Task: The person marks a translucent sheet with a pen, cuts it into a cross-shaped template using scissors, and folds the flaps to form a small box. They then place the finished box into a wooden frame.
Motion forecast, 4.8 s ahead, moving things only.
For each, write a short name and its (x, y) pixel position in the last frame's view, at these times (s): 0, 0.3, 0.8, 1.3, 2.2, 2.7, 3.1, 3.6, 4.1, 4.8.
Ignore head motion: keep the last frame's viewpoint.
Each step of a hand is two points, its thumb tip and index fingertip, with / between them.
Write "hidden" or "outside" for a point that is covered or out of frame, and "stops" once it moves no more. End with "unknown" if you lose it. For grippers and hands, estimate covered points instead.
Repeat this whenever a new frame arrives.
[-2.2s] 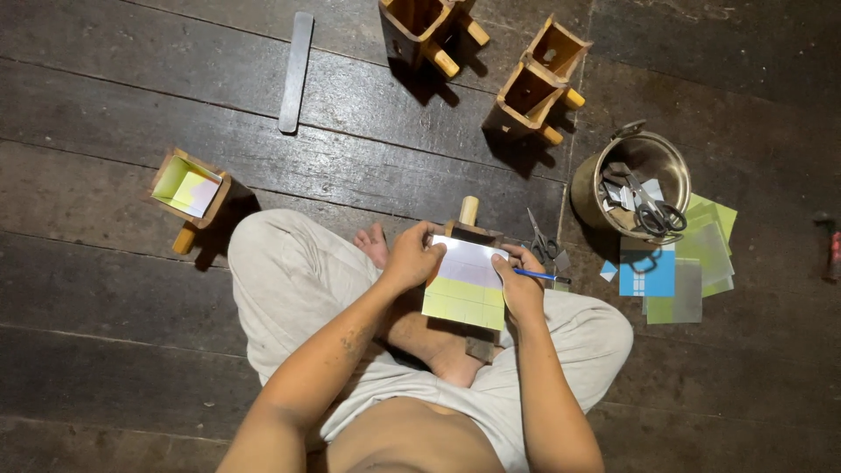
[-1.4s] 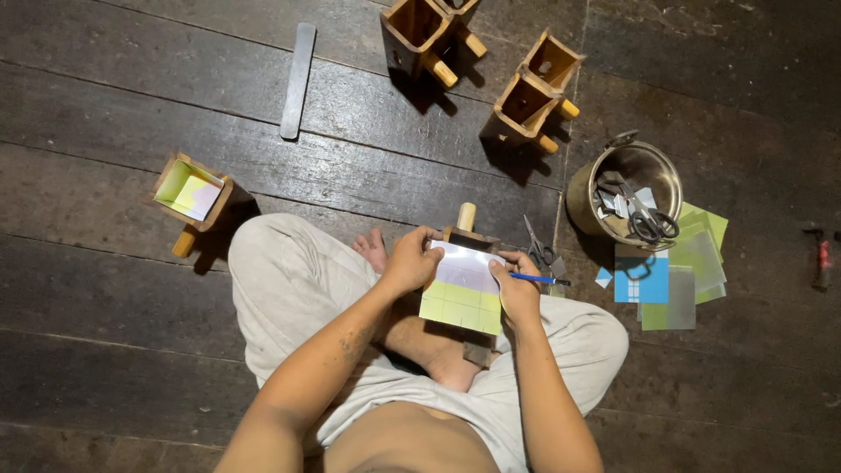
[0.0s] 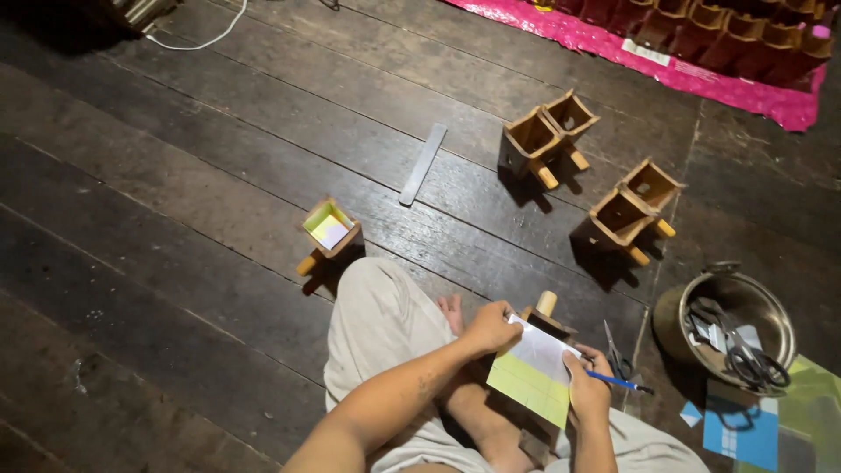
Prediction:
blue pen: (615, 381) (617, 387) (616, 385) (617, 383) (576, 344) (571, 339) (572, 340) (615, 367) stops
right hand: (569, 358)/(574, 349) (567, 359)/(575, 349) (570, 355)/(577, 348) (570, 353)/(577, 347) (538, 329)/(546, 329) (536, 326)/(543, 326) (537, 328)/(543, 328) (574, 341)/(583, 345) stops

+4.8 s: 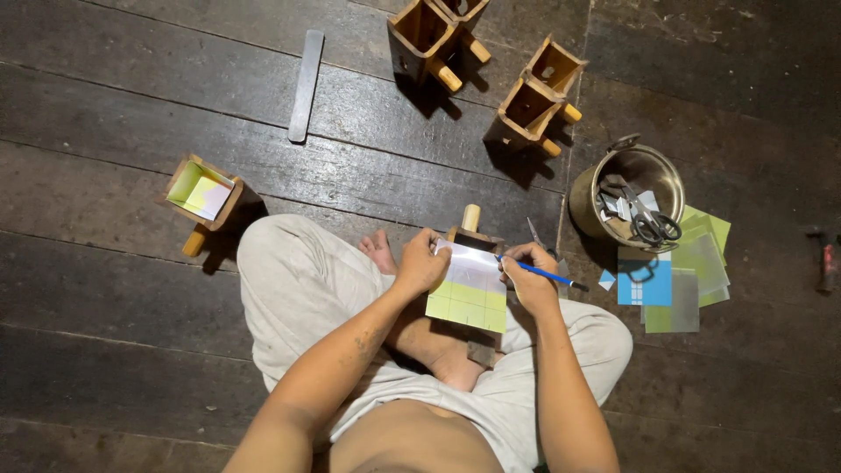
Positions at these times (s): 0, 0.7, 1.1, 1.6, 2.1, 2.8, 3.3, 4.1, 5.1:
green and clear translucent sheet: (469, 285) (475, 289) (477, 289) (553, 282) (490, 296) (469, 296) (456, 290) stops
blue pen: (543, 273) (551, 275) (583, 321) (587, 332) (591, 345) (562, 297) (532, 280) stops
wooden box frame with pale peg: (473, 240) (473, 240) (473, 240) (485, 282) (435, 271) (459, 246) (462, 240) stops
left hand: (445, 249)/(441, 246) (451, 252)/(446, 247) (448, 254)/(447, 248) (506, 257)/(506, 245) (426, 260)/(425, 249) (424, 234)/(429, 225) (430, 262)/(435, 236) (436, 255)/(435, 238) (438, 250)/(437, 241)
right hand: (504, 259)/(510, 263) (510, 262)/(512, 262) (549, 287)/(549, 276) (586, 304)/(596, 296) (543, 297)/(548, 289) (509, 275)/(510, 265) (487, 266)/(493, 256) (489, 260)/(494, 254) (495, 261)/(495, 254)

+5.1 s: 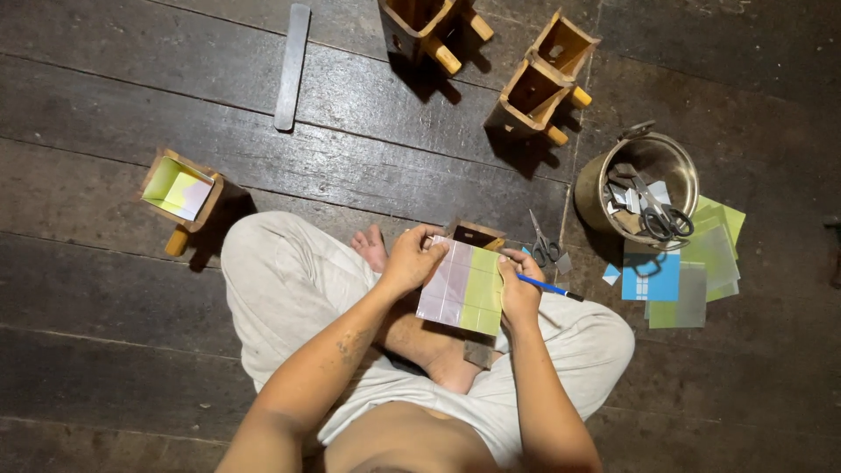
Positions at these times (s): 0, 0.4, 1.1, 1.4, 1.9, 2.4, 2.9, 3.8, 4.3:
blue pen: (545, 286) (545, 287) (547, 285) (495, 259) (494, 256) (496, 255) (496, 255) (541, 272) (545, 269)
right hand: (505, 258)/(505, 250) (503, 258)/(503, 252) (505, 248)/(514, 249) (458, 246)/(465, 243) (459, 247)/(463, 246) (461, 247)/(464, 245) (460, 249)/(464, 247) (502, 262)/(506, 259) (505, 261)/(508, 261)

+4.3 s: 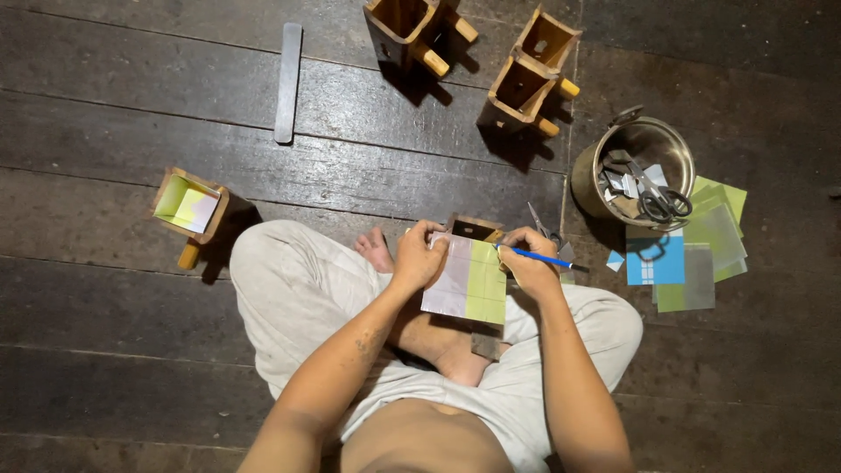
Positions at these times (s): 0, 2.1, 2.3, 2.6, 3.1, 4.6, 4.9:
green and clear translucent sheet: (465, 277) (470, 211) (458, 202) (460, 198) (522, 237) (558, 212) (555, 208)
blue pen: (541, 258) (532, 283) stops
black-handled scissors: (540, 233) (540, 233) (540, 233) (540, 233) (544, 237) (514, 326) (513, 318)
left hand: (444, 240)/(443, 231) (420, 214)/(413, 205) (426, 221)/(409, 202) (435, 250)/(411, 193) (483, 298)/(450, 216) (494, 292)/(484, 180) (492, 284)/(485, 179)

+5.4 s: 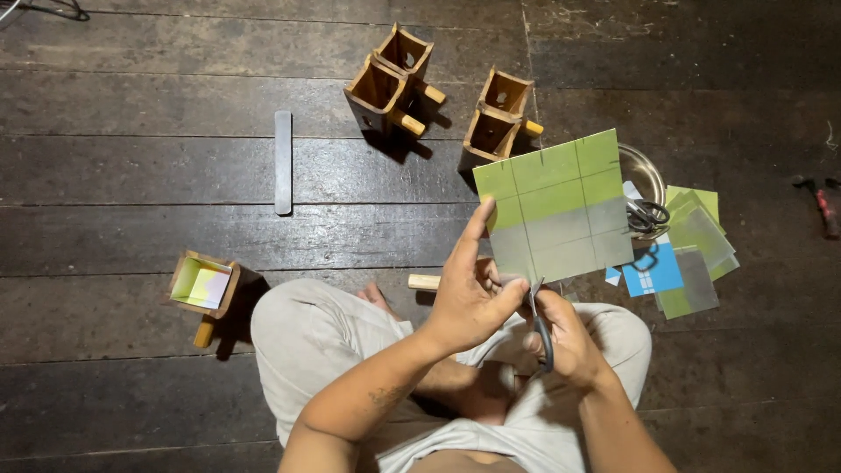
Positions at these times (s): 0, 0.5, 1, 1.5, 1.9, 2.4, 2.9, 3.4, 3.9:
green and clear translucent sheet: (553, 210) (561, 212) (559, 207) (558, 203) (559, 206) (510, 202) (512, 206) stops
left hand: (517, 286)/(490, 202) (523, 286)/(495, 200) (520, 286)/(492, 198) (520, 287)/(486, 204) (521, 290)/(491, 202) (514, 254)/(503, 224) (524, 269)/(508, 224) (530, 274)/(511, 230) (532, 281)/(516, 240)
right hand: (528, 344)/(514, 307) (525, 347)/(515, 319) (521, 349)/(512, 321) (513, 347)/(512, 310) (516, 346)/(515, 312) (503, 356)/(501, 319) (507, 332)/(504, 299) (509, 330)/(505, 297) (511, 334)/(517, 315)

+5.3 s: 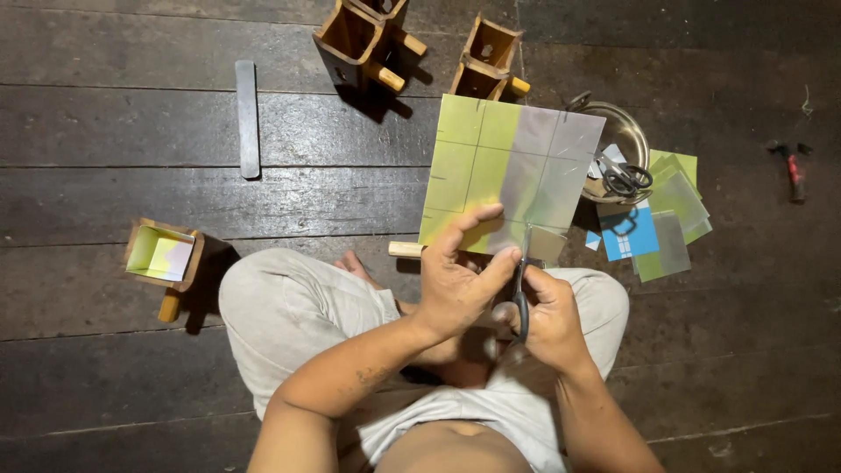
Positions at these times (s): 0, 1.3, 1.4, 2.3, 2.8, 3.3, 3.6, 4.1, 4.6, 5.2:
green and clear translucent sheet: (510, 179) (550, 196) (551, 195) (567, 198) (520, 147) (540, 167) (539, 167) (549, 173) stops
black-handled scissors: (522, 286) (623, 253) (628, 254) (681, 252) (580, 255) (520, 284) (519, 286) (519, 293) (521, 296) (521, 283)
left hand: (521, 254)/(500, 204) (527, 259)/(497, 202) (526, 260)/(498, 201) (522, 257)/(479, 168) (486, 223)/(472, 165) (496, 240)/(479, 189) (499, 244)/(480, 190) (502, 253)/(484, 198) (504, 259)/(485, 202) (508, 259)/(487, 203)
right hand: (491, 313)/(495, 286) (562, 234)/(625, 221) (593, 236)/(634, 230) (598, 213)/(668, 220) (554, 265)/(543, 248) (486, 303)/(489, 275) (484, 306)/(485, 274) (479, 313)/(486, 281) (479, 316)/(485, 288) (484, 312)/(494, 293)

